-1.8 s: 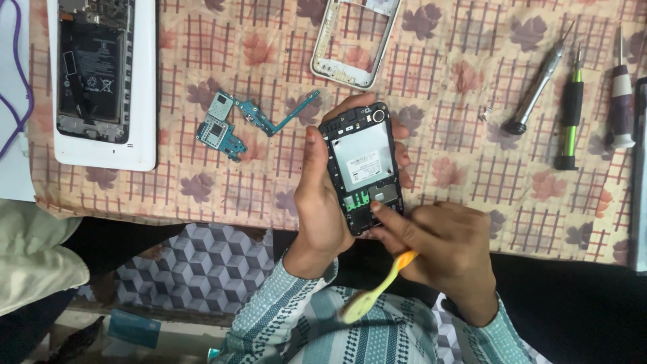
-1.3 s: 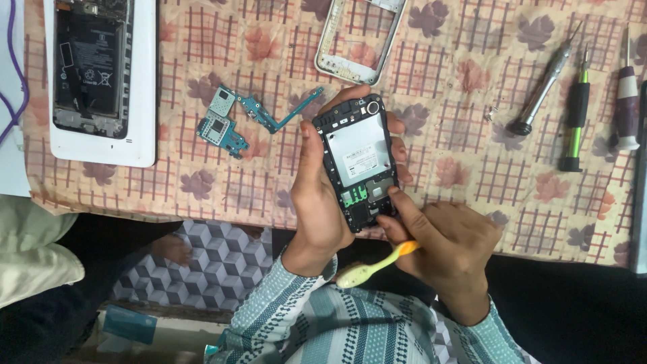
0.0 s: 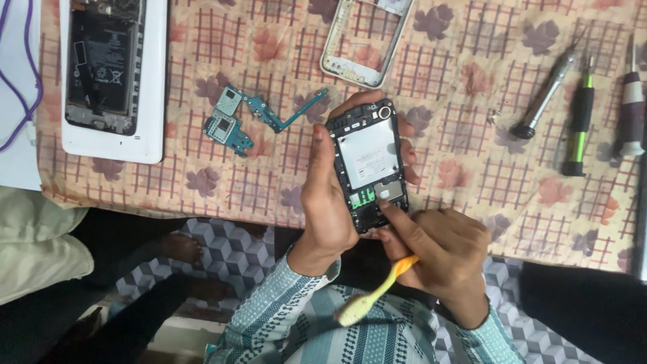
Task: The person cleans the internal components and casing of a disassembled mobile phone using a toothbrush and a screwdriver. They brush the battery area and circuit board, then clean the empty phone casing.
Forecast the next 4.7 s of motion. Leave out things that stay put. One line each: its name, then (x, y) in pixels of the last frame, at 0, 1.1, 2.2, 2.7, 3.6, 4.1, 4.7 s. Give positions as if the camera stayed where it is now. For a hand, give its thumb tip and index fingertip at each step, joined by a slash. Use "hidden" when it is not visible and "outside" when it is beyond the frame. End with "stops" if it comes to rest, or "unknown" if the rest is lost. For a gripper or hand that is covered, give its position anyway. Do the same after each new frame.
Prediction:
yellow and orange toothbrush: (394, 272) (553, 117) (524, 210) (499, 221) (474, 235) (469, 232) (478, 218)
silver screwdriver: (547, 88) (549, 93) (473, 236) (455, 235) (447, 240) (447, 241) (455, 238)
right hand: (387, 224)/(392, 207) (548, 128)/(555, 128) (442, 216)/(451, 209) (429, 214)/(440, 212) (427, 215)/(454, 208) (423, 212)/(456, 209) (430, 211)/(439, 214)

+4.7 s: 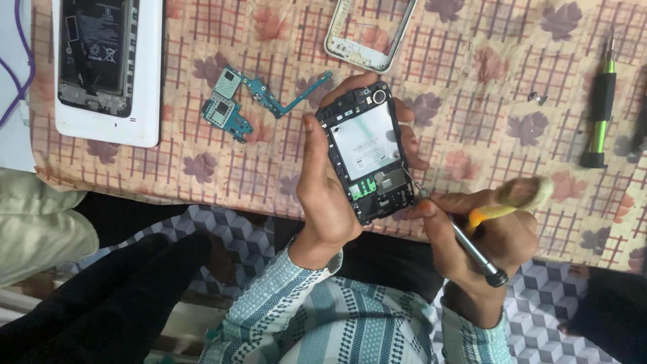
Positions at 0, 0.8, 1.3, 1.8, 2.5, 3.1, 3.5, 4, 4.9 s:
yellow and orange toothbrush: (485, 212) (498, 208) (505, 208) (498, 217) (485, 216) (483, 223) (480, 226) (473, 227) (465, 222)
right hand: (433, 204)/(443, 207) (439, 206)/(446, 210) (442, 206)/(447, 209) (434, 215)/(444, 217) (428, 210)/(439, 208) (429, 217)/(439, 217) (429, 218)/(437, 218) (423, 212)/(440, 213) (424, 208)/(440, 214)

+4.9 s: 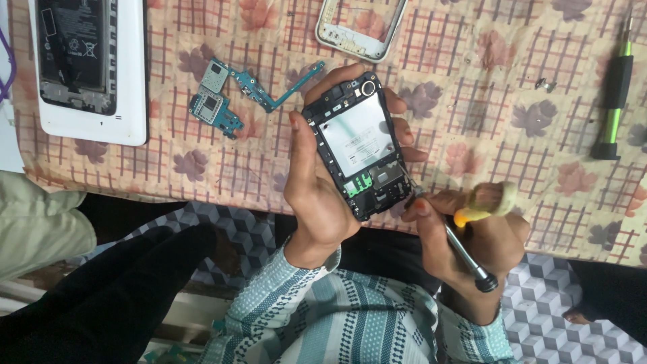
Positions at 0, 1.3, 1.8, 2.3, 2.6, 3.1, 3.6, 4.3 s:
black opened phone body: (358, 147) (356, 148) (352, 147) (356, 147) (354, 149) (363, 154) (363, 154) (365, 160)
yellow and orange toothbrush: (467, 214) (464, 214) (463, 221) (490, 216) (480, 231) (445, 229) (521, 198) (507, 194)
silver screwdriver: (450, 236) (449, 235) (450, 239) (458, 223) (456, 245) (440, 199) (479, 191) (468, 192)
left hand: (290, 120)/(357, 87) (289, 122)/(353, 95) (283, 118)/(350, 95) (287, 118)/(357, 96) (288, 118)/(358, 97) (303, 117)/(373, 100) (302, 114)/(373, 98) (309, 115)/(378, 101)
right hand: (423, 201)/(440, 206) (429, 201)/(440, 200) (426, 207)/(439, 205) (431, 200)/(439, 195) (435, 210)/(433, 199) (407, 183)/(431, 184) (456, 179)/(456, 164) (453, 168)/(454, 176)

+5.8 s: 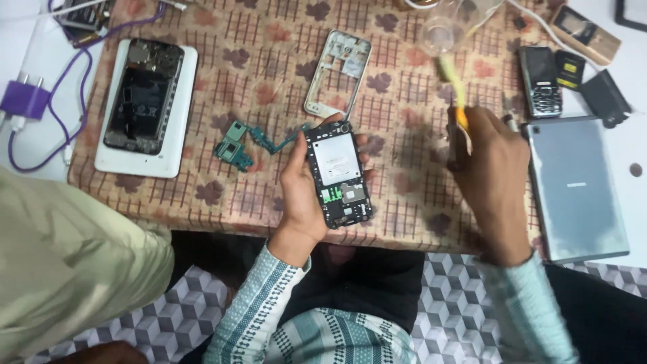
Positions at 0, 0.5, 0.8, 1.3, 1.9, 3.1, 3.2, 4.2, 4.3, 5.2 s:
black opened phone body: (339, 174) (351, 119) (349, 38) (340, 46) (339, 51) (279, 38) (289, 56) (262, 52) stops
yellow and orange toothbrush: (461, 106) (452, 130) (414, 84) (427, 88) (414, 98) (470, 89) (381, 89) (396, 204) (396, 188) (320, 181)
silver screwdriver: (452, 131) hidden hidden hidden hidden hidden (454, 113) stops
white phone casing frame: (338, 75) (338, 75) (338, 75) (338, 75) (338, 75) (338, 75) (338, 75) (335, 153) (329, 152) (329, 162)
left hand: (297, 130)/(341, 112) (311, 61)/(367, 65) outside outside outside/(379, 5) (242, 11)/outside (232, 47)/(222, 27) (284, 117)/(321, 89) (277, 118)/(311, 87) (282, 128)/(324, 111)
right hand: (454, 136)/(457, 125) (432, 130)/(432, 108) (422, 83)/(419, 96) (419, 96)/(427, 109) (412, 102)/(423, 120) (433, 105)/(432, 89) (373, 109)/(382, 83) (377, 198)/(383, 184) (382, 200)/(389, 177) (337, 213)/(324, 178)

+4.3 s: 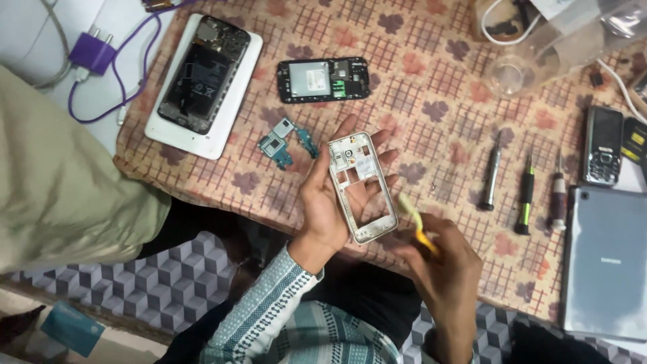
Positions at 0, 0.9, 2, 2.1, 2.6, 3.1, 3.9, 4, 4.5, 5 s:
yellow and orange toothbrush: (421, 235) (348, 213) (363, 253) (374, 280) (361, 256) (363, 256) (356, 217) (351, 220) (355, 222) (391, 223)
white phone casing frame: (363, 187) (359, 195) (356, 191) (348, 188) (362, 195) (362, 202) (364, 204) (363, 199) (367, 197) (362, 199)
left hand: (320, 144)/(358, 119) (321, 153)/(366, 145) (315, 149)/(362, 150) (308, 150)/(354, 147) (321, 152)/(366, 156) (327, 157)/(372, 164) (325, 162)/(380, 145) stops
right hand: (405, 243)/(416, 222) (359, 249)/(352, 211) (384, 301)/(371, 263) (394, 316)/(380, 277) (374, 302)/(368, 259) (366, 294)/(362, 245) (373, 253)/(366, 234) (369, 256)/(362, 228) (371, 252)/(366, 221) (400, 251)/(395, 222)

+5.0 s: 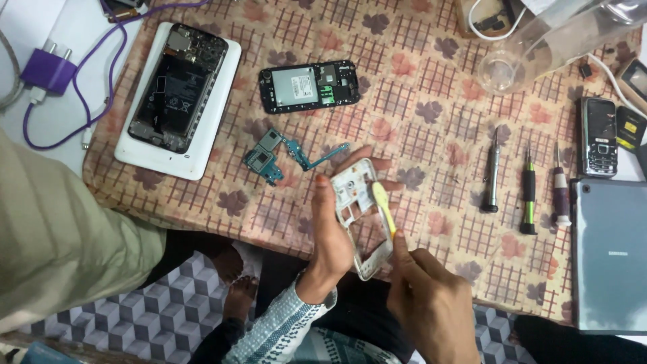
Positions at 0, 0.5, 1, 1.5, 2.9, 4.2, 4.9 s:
yellow and orange toothbrush: (393, 234) (387, 228) (373, 253) (367, 254) (398, 259) (403, 243) (379, 258)
white phone casing frame: (363, 217) (363, 228) stops
left hand: (319, 180)/(372, 152) (321, 181)/(380, 160) (324, 181)/(385, 163) (333, 191)/(393, 174) (324, 184)/(381, 164) (322, 187)/(382, 166) (322, 189)/(382, 174)
right hand: (404, 262)/(398, 232) (385, 265)/(376, 242) (382, 284)/(380, 258) (378, 285)/(372, 267) (404, 277)/(396, 257) (394, 278)/(386, 248) (389, 285)/(383, 263)

